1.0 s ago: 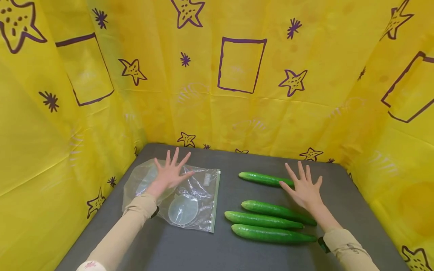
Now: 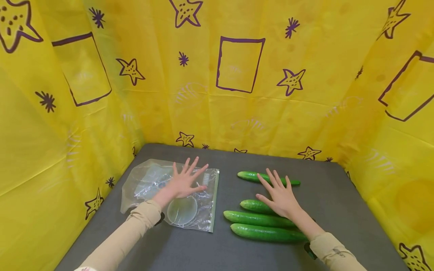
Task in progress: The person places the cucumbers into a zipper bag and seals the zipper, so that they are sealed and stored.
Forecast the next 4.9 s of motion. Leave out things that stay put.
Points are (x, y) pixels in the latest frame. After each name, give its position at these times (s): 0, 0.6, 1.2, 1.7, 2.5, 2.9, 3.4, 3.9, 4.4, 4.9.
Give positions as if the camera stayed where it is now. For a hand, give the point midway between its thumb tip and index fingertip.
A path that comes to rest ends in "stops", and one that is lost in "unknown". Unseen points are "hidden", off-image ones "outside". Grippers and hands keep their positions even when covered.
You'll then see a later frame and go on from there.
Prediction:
left hand: (204, 177) (211, 192) (212, 202) (210, 205) (211, 208) (210, 209) (207, 205) (198, 199) (197, 191) (196, 196)
right hand: (255, 187) (233, 199) (217, 208) (214, 211) (210, 218) stops

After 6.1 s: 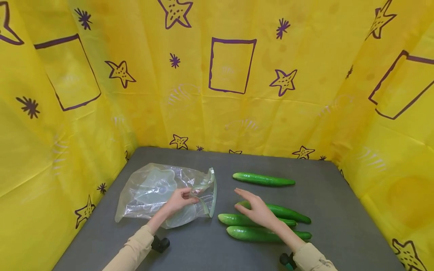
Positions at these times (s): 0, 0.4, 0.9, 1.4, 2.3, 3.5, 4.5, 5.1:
green cucumber: (268, 235) (268, 235) (268, 235) (268, 235) (269, 236) (266, 235) (257, 214) (245, 210)
right hand: (232, 199) (255, 190) (278, 201) (291, 213) (297, 237) (297, 237) (286, 219) (272, 213)

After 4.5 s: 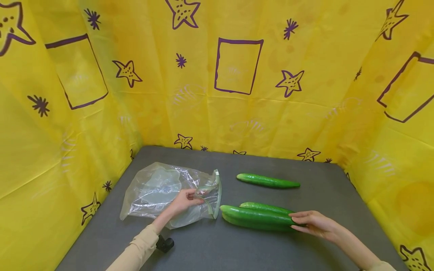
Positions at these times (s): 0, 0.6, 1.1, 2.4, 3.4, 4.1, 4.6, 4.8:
green cucumber: (261, 216) (249, 211) (243, 209) (221, 208) (200, 207) (190, 207) (185, 207) (183, 207)
left hand: (200, 201) (200, 202) (201, 200) (201, 197) (201, 194) stops
right hand: (290, 221) (276, 215) (266, 210) (238, 208) (219, 208) (212, 209) (206, 210) (205, 211)

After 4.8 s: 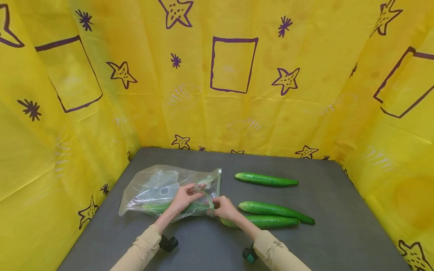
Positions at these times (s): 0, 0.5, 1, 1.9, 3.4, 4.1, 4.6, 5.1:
right hand: (204, 212) (203, 213) (206, 210) (223, 203) (279, 203) (295, 219) (287, 225) (284, 226)

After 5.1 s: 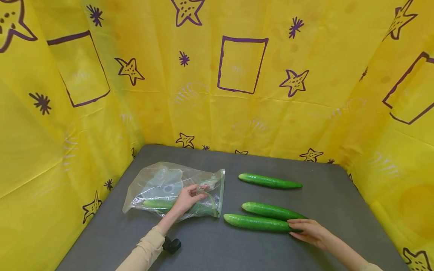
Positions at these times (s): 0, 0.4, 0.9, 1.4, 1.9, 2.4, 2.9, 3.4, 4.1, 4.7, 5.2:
green cucumber: (263, 224) (263, 224) (264, 223) (263, 216) (260, 207) (252, 203) (243, 202) (233, 204) (220, 202) (209, 198) (198, 196)
right hand: (287, 228) (288, 229) (291, 228) (289, 222) (285, 211) (275, 206) (266, 205) (255, 205) (239, 207) (226, 204) (215, 203)

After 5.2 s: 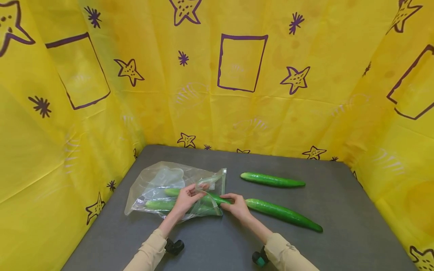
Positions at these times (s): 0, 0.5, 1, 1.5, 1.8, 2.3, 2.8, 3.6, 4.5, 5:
green cucumber: (200, 196) (191, 195) (189, 195) stops
right hand: (217, 203) (211, 204) (210, 203) (211, 202) (214, 201) (215, 201) (223, 204) (250, 205) (297, 206) (307, 216)

